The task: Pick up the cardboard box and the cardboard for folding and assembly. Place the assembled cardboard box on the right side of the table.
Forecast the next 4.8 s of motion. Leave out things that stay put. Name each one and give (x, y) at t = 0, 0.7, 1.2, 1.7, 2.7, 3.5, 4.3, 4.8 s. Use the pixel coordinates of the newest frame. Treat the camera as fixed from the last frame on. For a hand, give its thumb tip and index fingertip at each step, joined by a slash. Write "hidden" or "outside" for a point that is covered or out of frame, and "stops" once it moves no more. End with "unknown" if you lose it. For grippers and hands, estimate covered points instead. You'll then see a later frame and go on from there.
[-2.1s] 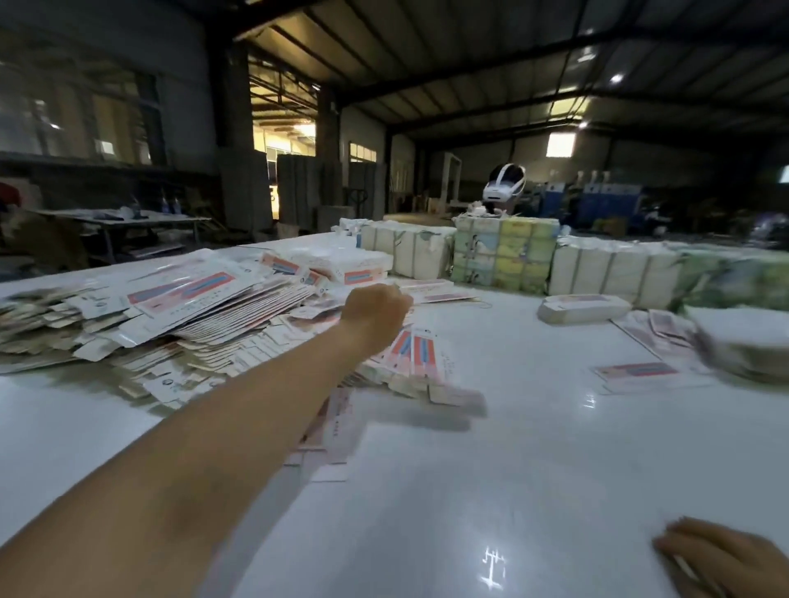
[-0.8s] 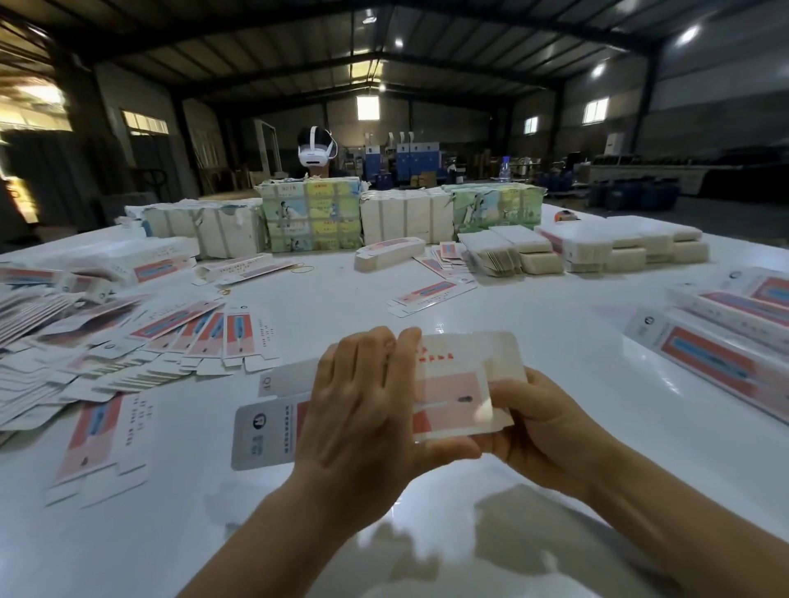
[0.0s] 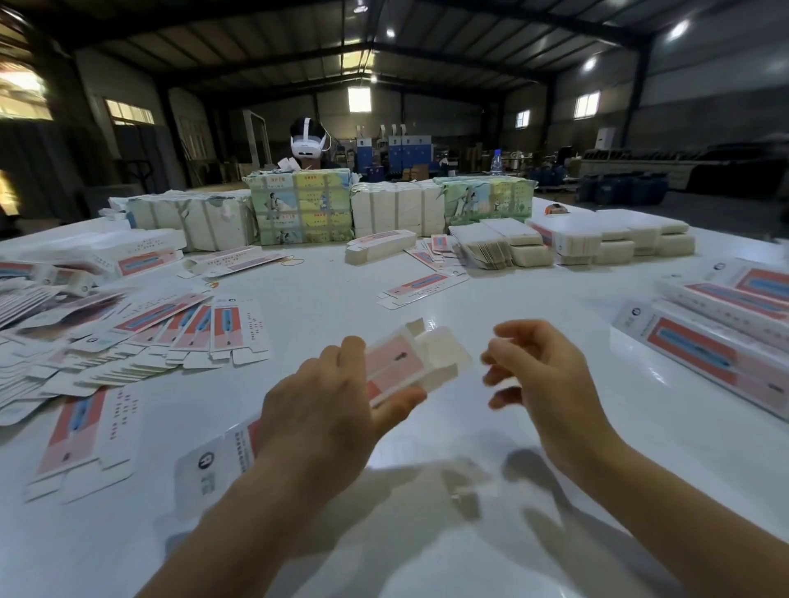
white and pink toothbrush carton: (320, 417) (347, 429) (343, 442) (352, 444) (348, 428) (352, 442) hidden hidden
left hand: (420, 391)/(369, 358) (448, 427)/(410, 366) (451, 423)/(406, 371) (466, 412)/(403, 403) (456, 409)/(392, 369) (458, 401)/(398, 390) unknown
right hand: (487, 345)/(486, 336) (463, 392)/(425, 376) (454, 387)/(448, 327) (451, 380)/(434, 369) (467, 371)/(430, 362) (456, 380)/(450, 406) unknown

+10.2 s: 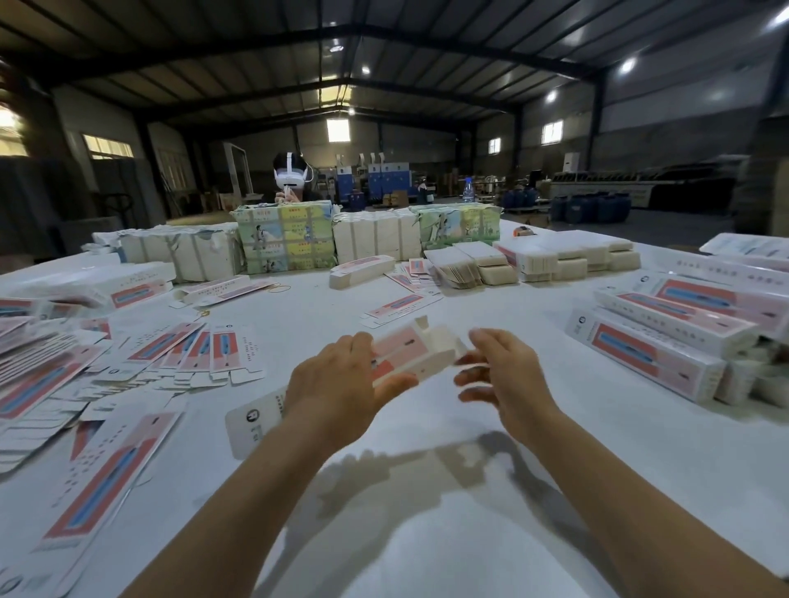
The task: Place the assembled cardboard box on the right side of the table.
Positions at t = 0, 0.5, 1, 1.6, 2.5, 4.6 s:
white and pink toothbrush carton: (339, 388) (341, 398) (341, 415) (345, 421) (337, 406) hidden
left hand: (412, 372)/(373, 347) (412, 397)/(380, 357) (414, 403)/(379, 352) (427, 412)/(385, 363) (410, 406)/(368, 364) unknown
right hand: (468, 336)/(460, 342) (427, 364)/(417, 352) (430, 376)/(427, 324) (435, 374)/(422, 373) (428, 342)/(410, 347) unknown

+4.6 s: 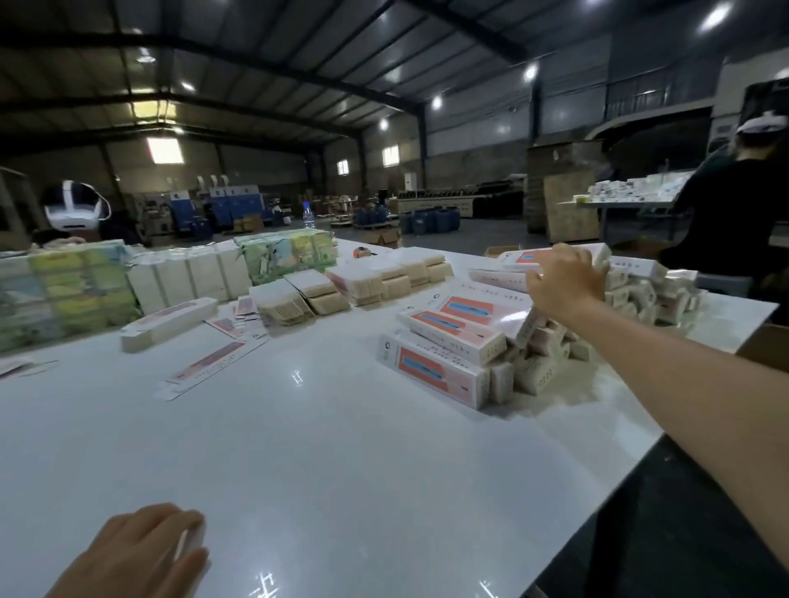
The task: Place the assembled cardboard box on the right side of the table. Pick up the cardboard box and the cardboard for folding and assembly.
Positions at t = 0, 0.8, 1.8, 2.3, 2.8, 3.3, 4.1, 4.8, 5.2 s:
white and pink toothbrush carton: outside outside outside (75, 544) (51, 589) outside outside outside outside

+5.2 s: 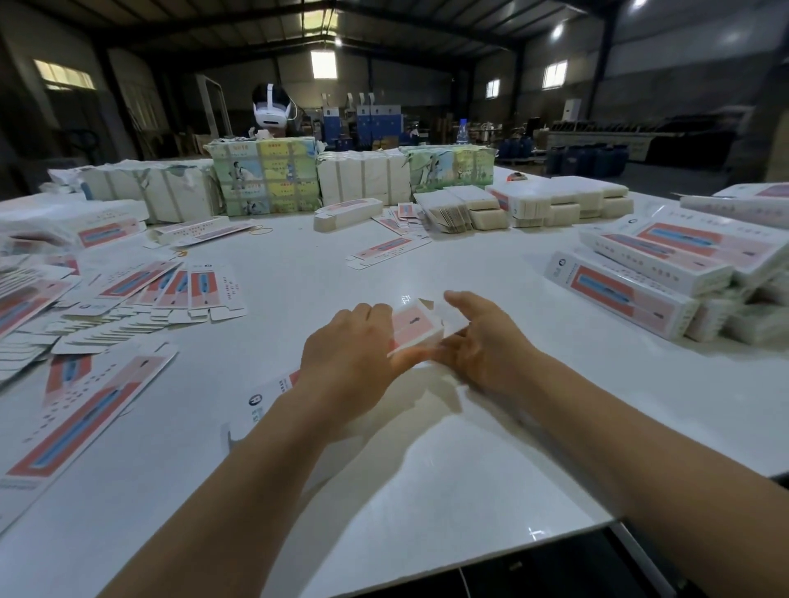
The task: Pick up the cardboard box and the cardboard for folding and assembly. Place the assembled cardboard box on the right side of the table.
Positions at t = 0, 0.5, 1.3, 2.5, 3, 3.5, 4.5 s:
white and pink toothbrush carton: (335, 367) (330, 368) (333, 357) (372, 307) (514, 265) (733, 202) (733, 202)
white and pink toothbrush carton: (68, 425) (68, 425) (68, 425) (68, 425) hidden hidden (34, 443)
left hand: (424, 343)/(385, 320) (424, 340)/(385, 316) (416, 354)/(381, 305) (410, 359)/(404, 337) unknown
right hand: (432, 303)/(427, 312) (416, 300)/(402, 324) (430, 319)/(409, 312) (415, 331)/(418, 282) unknown

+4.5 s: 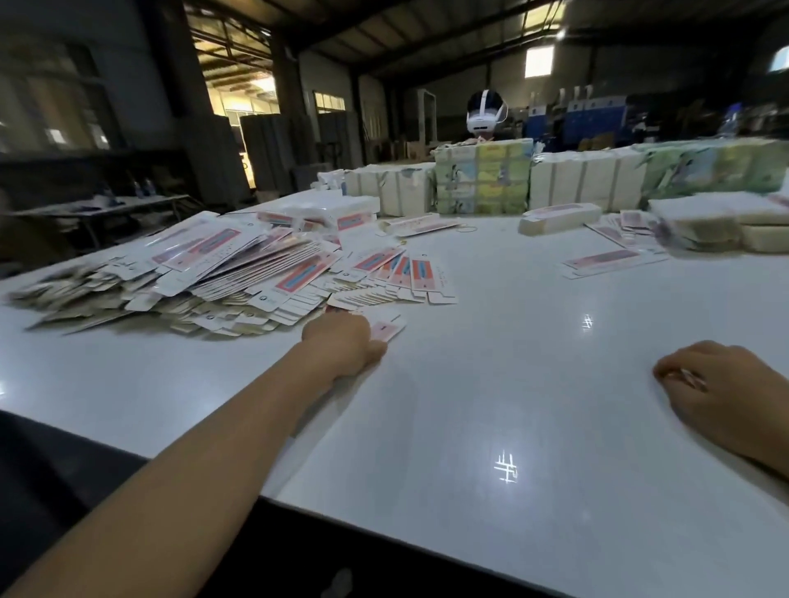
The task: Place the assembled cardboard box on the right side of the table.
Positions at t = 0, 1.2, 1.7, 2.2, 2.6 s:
white and pink toothbrush carton: (345, 364) (636, 361) (624, 366) (604, 368) (566, 351)
left hand: (380, 341)/(351, 350) (685, 392)/(648, 329) (702, 409)/(644, 308) (684, 407)/(625, 330) (645, 343)/(574, 305)
right hand: (673, 387)/(654, 386) (721, 357)/(669, 349) (700, 381)/(678, 357) (709, 398)/(683, 380) (709, 340)/(704, 325)

